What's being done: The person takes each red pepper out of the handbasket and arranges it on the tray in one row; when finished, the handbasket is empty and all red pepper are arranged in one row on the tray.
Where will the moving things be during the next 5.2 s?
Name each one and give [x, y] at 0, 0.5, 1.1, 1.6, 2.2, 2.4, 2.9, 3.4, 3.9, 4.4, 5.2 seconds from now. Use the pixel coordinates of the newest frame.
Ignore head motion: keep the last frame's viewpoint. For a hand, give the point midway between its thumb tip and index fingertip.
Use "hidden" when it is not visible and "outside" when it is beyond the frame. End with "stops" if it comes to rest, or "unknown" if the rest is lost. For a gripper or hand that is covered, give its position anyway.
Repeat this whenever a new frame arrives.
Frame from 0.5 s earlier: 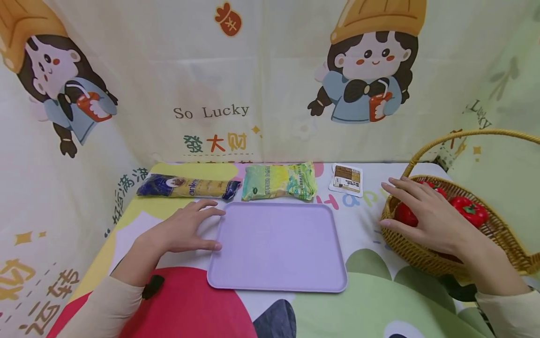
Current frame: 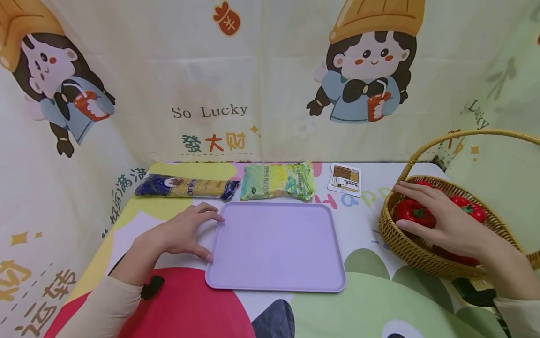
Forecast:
red bell pepper: [413, 217] [413, 217] [413, 217] [413, 217] [413, 217] [413, 220] [412, 217] [412, 213] [412, 206] [410, 205] [395, 204]
right hand: [400, 209] [412, 206] [416, 209] [418, 211] [419, 218] [419, 219] [417, 215] [419, 209] [422, 202] [419, 201] [403, 201]

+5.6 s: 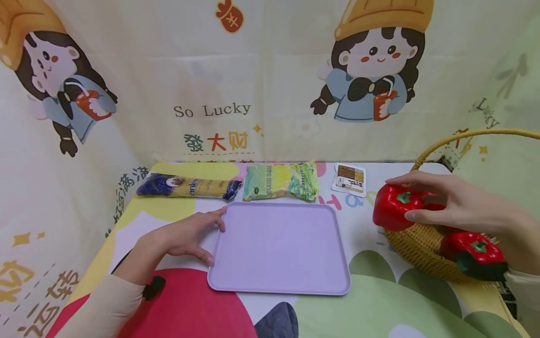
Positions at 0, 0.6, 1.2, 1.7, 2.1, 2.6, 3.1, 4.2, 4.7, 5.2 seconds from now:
red bell pepper: [397, 207] [376, 206] [353, 205] [339, 203] [328, 204] [315, 205] [301, 207] [273, 212] [263, 212] [252, 212]
right hand: [401, 202] [379, 202] [355, 199] [340, 199] [329, 200] [317, 201] [300, 204] [271, 208] [260, 210] [249, 209]

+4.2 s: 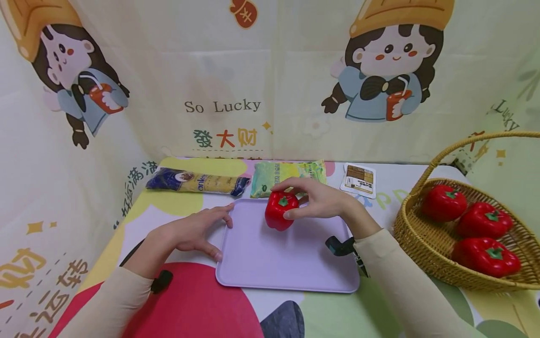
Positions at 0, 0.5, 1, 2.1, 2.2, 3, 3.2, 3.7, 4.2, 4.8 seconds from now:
red bell pepper: [282, 210] [272, 210] [261, 210] [258, 205] stops
right hand: [280, 206] [269, 207] [258, 207] [254, 203] [253, 203] [252, 204] [251, 205] [253, 202] [269, 203] [294, 205]

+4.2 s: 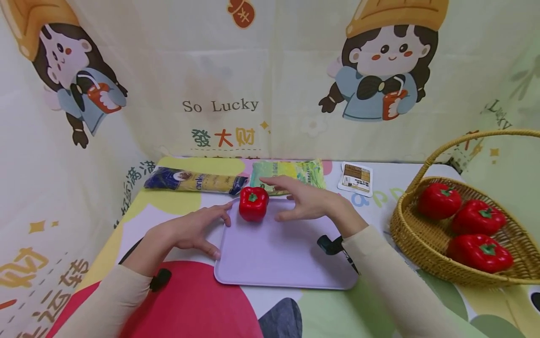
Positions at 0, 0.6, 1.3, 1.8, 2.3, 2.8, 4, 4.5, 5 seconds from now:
right hand: [266, 201] [292, 203] [320, 205] [342, 204] [360, 205] [386, 202] [422, 194] [435, 191] [444, 197]

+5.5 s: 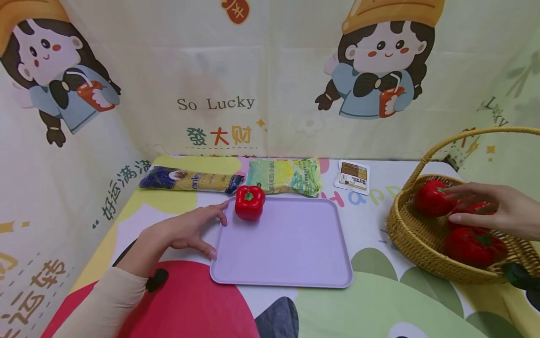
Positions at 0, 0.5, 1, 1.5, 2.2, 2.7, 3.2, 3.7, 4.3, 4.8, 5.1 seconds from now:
red bell pepper: [476, 247] [476, 247] [476, 247] [472, 249] [467, 235] [459, 222] [448, 217] [433, 212] [411, 207] [385, 201] [376, 201]
right hand: [449, 206] [454, 218] [461, 233] [469, 247] [465, 230] [457, 216] [446, 212] [435, 207] [414, 205] [391, 201] [380, 201]

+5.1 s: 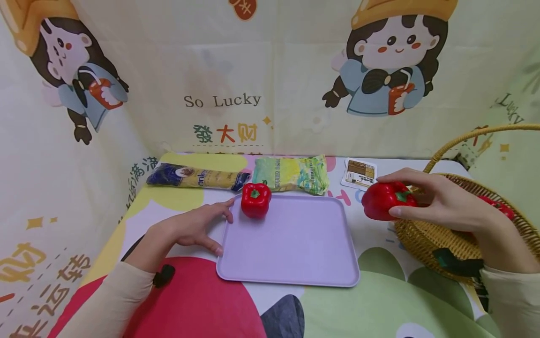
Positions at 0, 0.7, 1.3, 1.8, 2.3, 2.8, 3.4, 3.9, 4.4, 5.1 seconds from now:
red bell pepper: [387, 201] [364, 197] [343, 195] [328, 198] [317, 196] [306, 197] [295, 202] [292, 203] [287, 201] [285, 200]
right hand: [389, 200] [366, 195] [346, 193] [329, 195] [315, 193] [302, 194] [286, 200] [285, 202] [280, 201] [281, 199]

